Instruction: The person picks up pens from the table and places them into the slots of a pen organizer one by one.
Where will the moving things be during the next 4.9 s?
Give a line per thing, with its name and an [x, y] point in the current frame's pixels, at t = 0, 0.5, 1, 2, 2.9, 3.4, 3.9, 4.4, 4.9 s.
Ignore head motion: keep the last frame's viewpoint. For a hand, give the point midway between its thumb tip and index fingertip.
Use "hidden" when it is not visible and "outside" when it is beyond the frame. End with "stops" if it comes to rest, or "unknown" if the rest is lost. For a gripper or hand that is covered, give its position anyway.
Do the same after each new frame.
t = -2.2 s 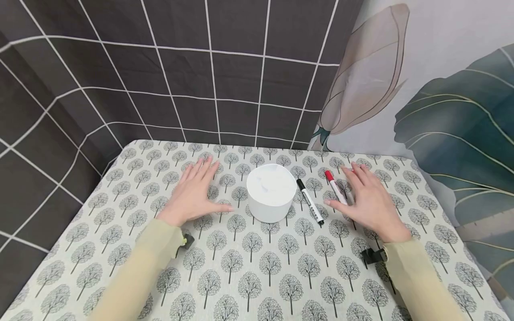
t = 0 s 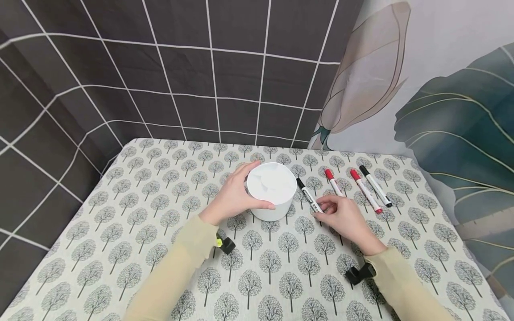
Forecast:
black-capped white marker: [309, 198] [313, 187] [330, 162] [302, 157] [283, 164] stops
right hand: [320, 210] [328, 199] [349, 168] [318, 142] [295, 149] [318, 146] [350, 148] [371, 158] [388, 167]

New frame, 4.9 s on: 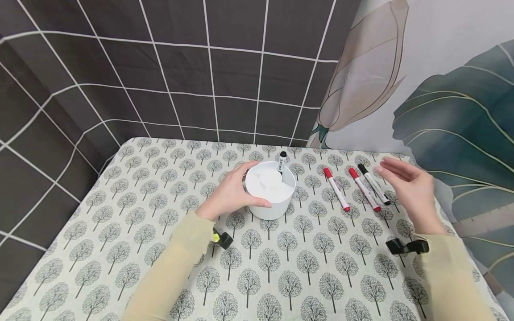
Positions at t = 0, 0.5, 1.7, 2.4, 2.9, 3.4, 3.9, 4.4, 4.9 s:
black-capped white marker: [373, 185] [373, 185] [373, 184] [377, 180] [374, 174] [364, 168] [351, 164] [336, 160] [321, 158]
right hand: [387, 166] [395, 178] [388, 196] [394, 192] [397, 185] [391, 176] [381, 168] [366, 157] [349, 147]

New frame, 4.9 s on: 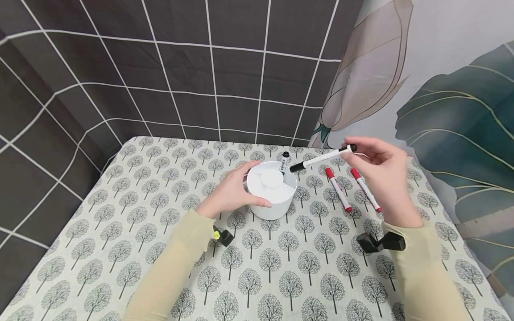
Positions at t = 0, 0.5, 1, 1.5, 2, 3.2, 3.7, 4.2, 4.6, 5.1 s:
black-capped white marker: [323, 158] [301, 166] [262, 165] stops
red-capped white marker: [338, 190] [338, 190] [338, 190] [338, 190] [338, 190] [340, 188] [340, 186] [337, 182] [337, 177] [335, 168]
right hand: [351, 147] [312, 152] [322, 157] [348, 174] [354, 190] [347, 199] [348, 199] [349, 195] [350, 188] [351, 176]

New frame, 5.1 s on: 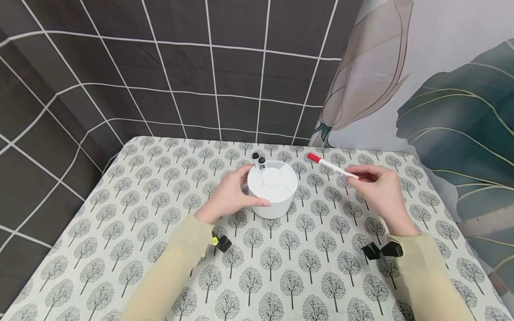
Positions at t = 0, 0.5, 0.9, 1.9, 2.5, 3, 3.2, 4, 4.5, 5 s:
red-capped white marker: [334, 167] [333, 165] [327, 153] [293, 186] stops
right hand: [351, 175] [351, 160] [347, 143] [301, 153] [318, 150] [338, 153] [347, 154] [382, 166] [388, 176] [386, 191]

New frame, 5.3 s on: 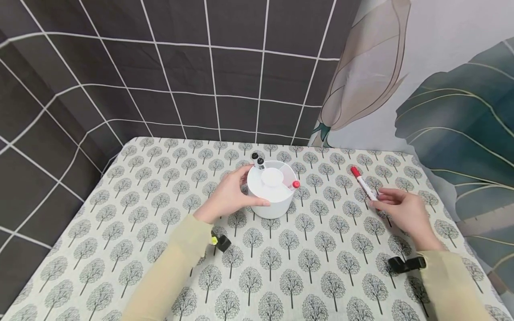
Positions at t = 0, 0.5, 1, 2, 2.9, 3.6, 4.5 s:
red-capped white marker: [365, 187] [365, 187] [365, 184] [351, 149] [341, 145] [316, 145] [293, 176]
right hand: [380, 196] [380, 198] [382, 193] [374, 157] [368, 137] [337, 128] [308, 144]

